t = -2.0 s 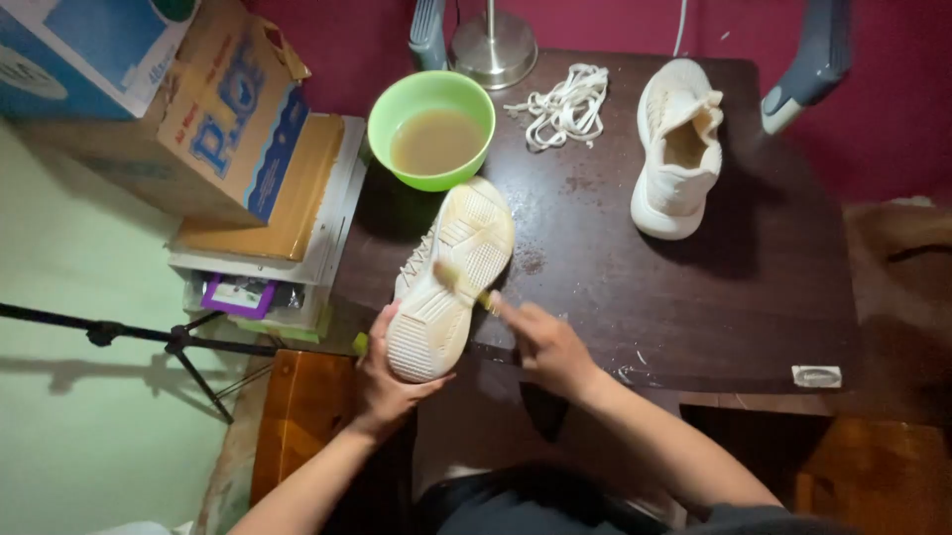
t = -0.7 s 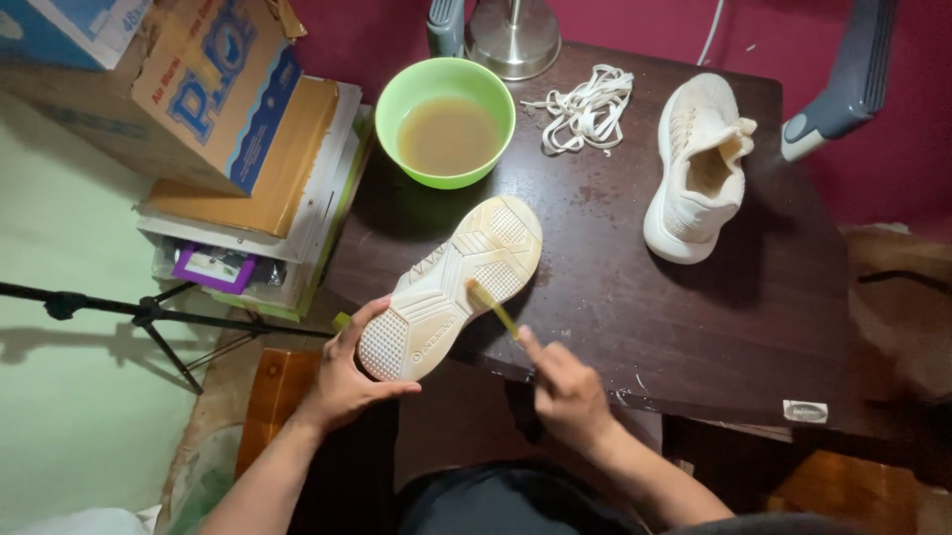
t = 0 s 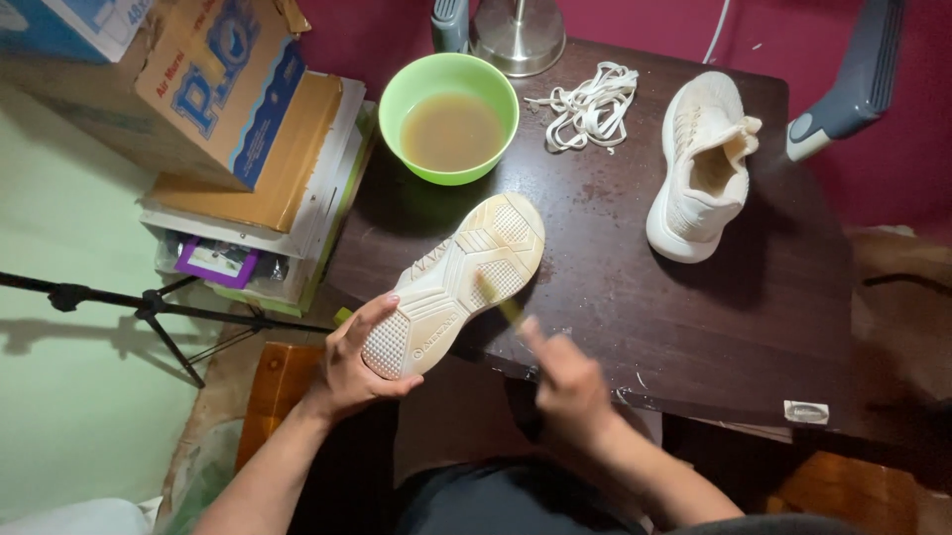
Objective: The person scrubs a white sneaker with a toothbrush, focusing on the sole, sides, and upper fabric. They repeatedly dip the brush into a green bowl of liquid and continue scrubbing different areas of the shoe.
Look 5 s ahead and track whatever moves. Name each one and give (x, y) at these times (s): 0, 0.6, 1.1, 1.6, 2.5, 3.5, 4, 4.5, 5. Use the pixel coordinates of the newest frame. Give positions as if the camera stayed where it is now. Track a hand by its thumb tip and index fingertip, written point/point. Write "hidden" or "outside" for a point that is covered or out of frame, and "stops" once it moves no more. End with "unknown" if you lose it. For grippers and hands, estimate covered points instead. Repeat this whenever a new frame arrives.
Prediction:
yellow toothbrush: (504, 303) (551, 277) (543, 266) (516, 264) (474, 311) (505, 293) (509, 294) (525, 284) (485, 308)
left hand: (422, 383)/(395, 299) (410, 375)/(378, 281) (415, 379)/(381, 285) (422, 382)/(386, 290) (422, 387)/(392, 293) (428, 393)/(396, 293) (424, 379)/(387, 283) (423, 375)/(382, 279) (408, 356)/(362, 279)
right hand: (554, 359)/(525, 324) (582, 334)/(565, 296) (575, 329)/(560, 292) (561, 314)/(538, 281) (534, 360)/(498, 322) (544, 350)/(523, 312) (550, 358)/(531, 318) (559, 350)/(546, 310) (530, 364)/(509, 330)

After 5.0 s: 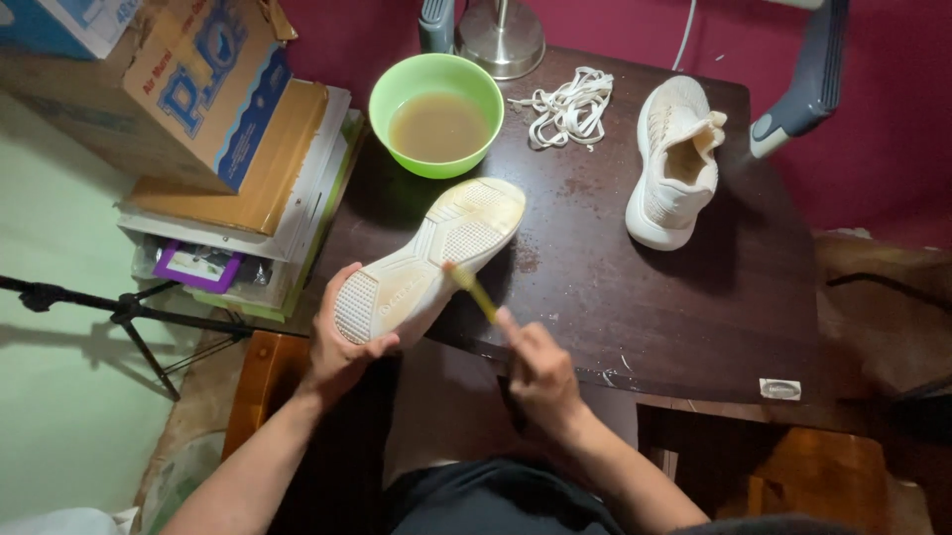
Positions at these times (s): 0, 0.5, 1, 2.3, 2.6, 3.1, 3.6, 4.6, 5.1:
white sneaker: (430, 262) (426, 273) (432, 280) (437, 281) (439, 284) (440, 283) (442, 287) (440, 286) (444, 293)
yellow toothbrush: (476, 293) (460, 306) (460, 325) (448, 368) (444, 371) (442, 359) (448, 368) (420, 356) (429, 344)
left hand: (402, 339)/(355, 266) (405, 337)/(331, 256) (413, 364)/(354, 295) (421, 372)/(361, 291) (423, 374)/(363, 294) (427, 386)/(367, 297) (430, 383)/(368, 301) (427, 381)/(366, 293) (430, 391)/(374, 294)
right hand: (521, 348)/(500, 313) (503, 365)/(481, 330) (509, 382)/(482, 345) (520, 437)/(482, 387) (522, 453)/(478, 390) (508, 416)/(477, 378) (521, 447)/(479, 387) (485, 391)/(450, 362) (494, 380)/(456, 344)

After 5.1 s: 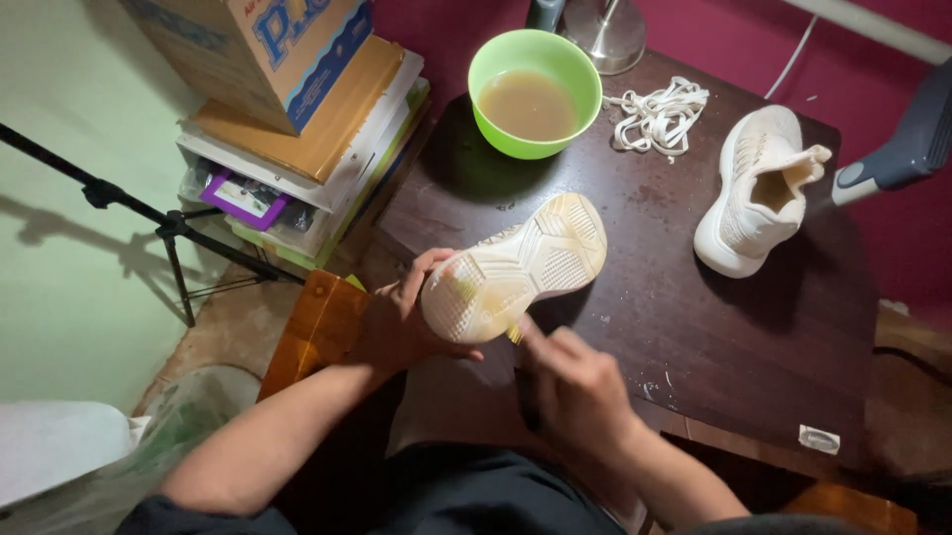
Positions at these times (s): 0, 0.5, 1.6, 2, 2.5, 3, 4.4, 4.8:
yellow toothbrush: (494, 314) (492, 315) (522, 317) (529, 310) (557, 273) (505, 312) (577, 273) (519, 303)
left hand: (480, 361)/(444, 254) (484, 357)/(447, 256) (482, 365)/(450, 256) (479, 357)/(446, 259) (495, 356)/(456, 270) (483, 362)/(458, 271) (459, 339)/(468, 244) (448, 320)/(460, 225)
right hand: (550, 363)/(523, 319) (545, 359)/(520, 316) (583, 361)/(554, 324) (565, 358)/(546, 313) (581, 345)/(574, 300) (529, 393)/(519, 345) (586, 337)/(586, 297) (552, 358)/(527, 327)

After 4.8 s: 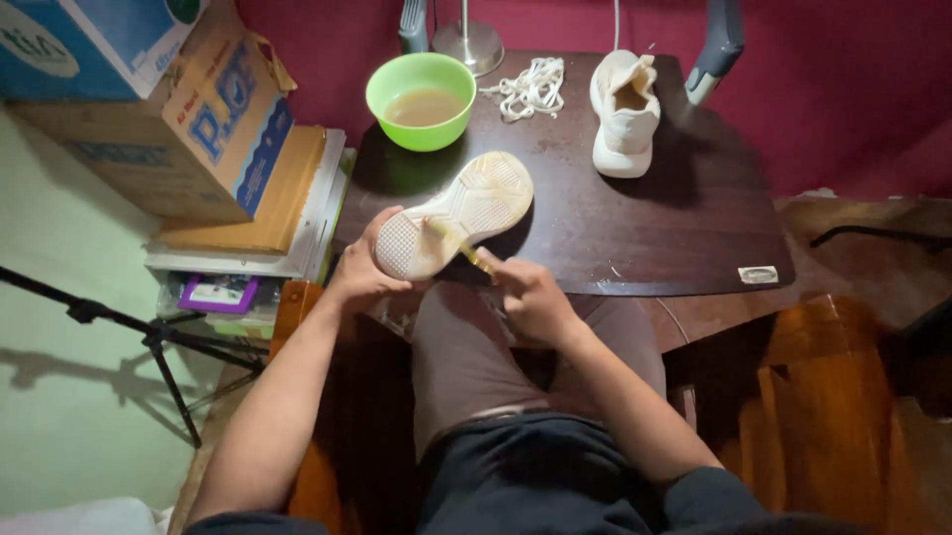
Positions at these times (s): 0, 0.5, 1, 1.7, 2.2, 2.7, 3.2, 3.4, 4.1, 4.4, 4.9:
white sneaker: (455, 215) (454, 224) (452, 226) (460, 236) (458, 247) (445, 248) (446, 252) stops
yellow toothbrush: (461, 247) (528, 205) (522, 198) (480, 276) (468, 309) (457, 337) (437, 369) (441, 370) (455, 338) (449, 328) (546, 208)
left hand: (411, 290)/(393, 207) (415, 299)/(399, 213) (421, 311)/(403, 215) (401, 322)/(415, 226) (421, 262)/(428, 247) (408, 254)/(410, 245) (425, 263)/(413, 283) (432, 270)/(421, 263) (421, 274)/(419, 264) stops
right hand: (506, 283)/(475, 264) (553, 253)/(536, 223) (549, 242)/(535, 216) (533, 311)/(506, 290) (520, 350)/(491, 319) (508, 378)/(487, 356) (511, 414)/(468, 379) (517, 423)/(469, 379) (517, 376)/(487, 360) (508, 365)/(479, 345) (586, 260)/(567, 229)

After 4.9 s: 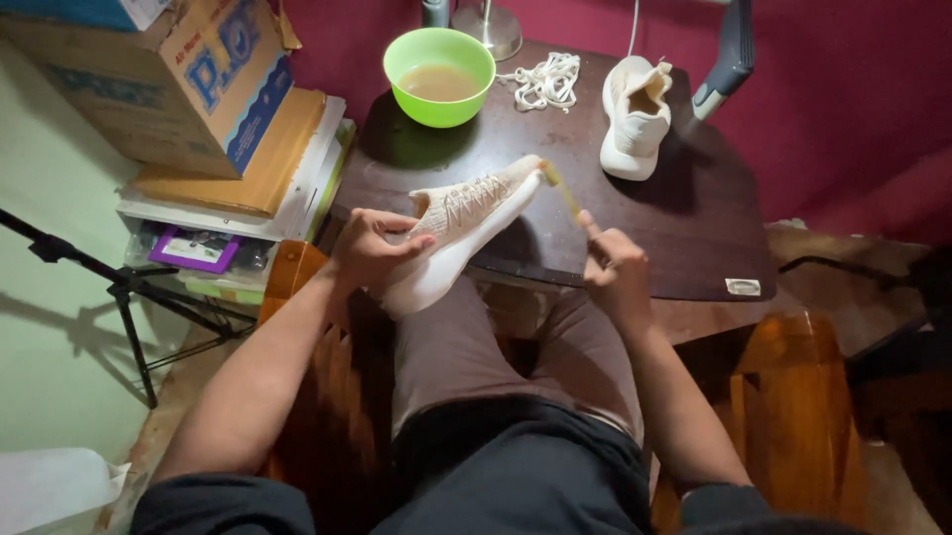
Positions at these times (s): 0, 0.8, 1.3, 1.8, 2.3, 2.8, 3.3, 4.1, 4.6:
white sneaker: (458, 229) (455, 228) (428, 229) (443, 248) (467, 226) (480, 210) (469, 216) (447, 187) (424, 195)
yellow toothbrush: (562, 190) (568, 193) (513, 244) (573, 241) (517, 300) (572, 246) (578, 228) (550, 244) (480, 241)
left hand: (429, 240)/(427, 224) (429, 239)/(423, 219) (447, 251)/(416, 186) (460, 238)/(455, 205) (493, 188)/(497, 161) (512, 155)/(520, 139) (490, 185)/(496, 165) (431, 148)/(395, 70) (407, 143)/(398, 86)
right hand: (594, 247)/(581, 213) (585, 243)/(583, 212) (569, 297)/(549, 281) (618, 297)/(601, 272) (594, 319)/(564, 300) (617, 302)/(600, 295) (613, 288)/(596, 270) (596, 284)/(579, 265) (534, 245)/(499, 243)

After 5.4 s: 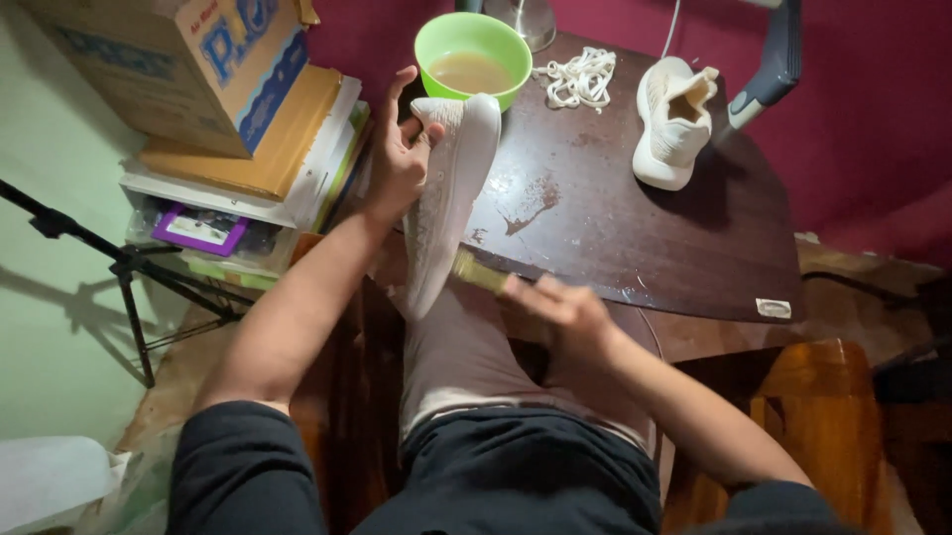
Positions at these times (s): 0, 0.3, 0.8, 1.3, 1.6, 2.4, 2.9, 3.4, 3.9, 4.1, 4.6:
white sneaker: (449, 196) (443, 197) (437, 219) (446, 234) (448, 237) (449, 238) (449, 237) (458, 248) (458, 260) (458, 259) (454, 240)
yellow toothbrush: (482, 275) (460, 290) (443, 367) (478, 332) (490, 331) (479, 363) (537, 282) (517, 234) (527, 248) (485, 279) (524, 247)
left hand: (435, 133)/(412, 71) (432, 121)/(408, 79) (418, 133)/(408, 107) (440, 146)/(425, 127) (433, 148)/(415, 131) (426, 147)/(409, 135) (433, 152)/(425, 135) (472, 176)/(471, 144) (485, 182)/(496, 152) (482, 178)/(487, 158) (473, 152)/(480, 149)
right hand: (533, 305)/(510, 289) (519, 320)/(496, 304) (507, 390)/(471, 368) (528, 362)/(513, 340) (539, 370)/(525, 340) (545, 388)/(514, 368) (591, 326)/(570, 300) (582, 270)/(554, 250) (563, 291)/(552, 252) (546, 304)/(520, 285) (582, 292)/(556, 270)

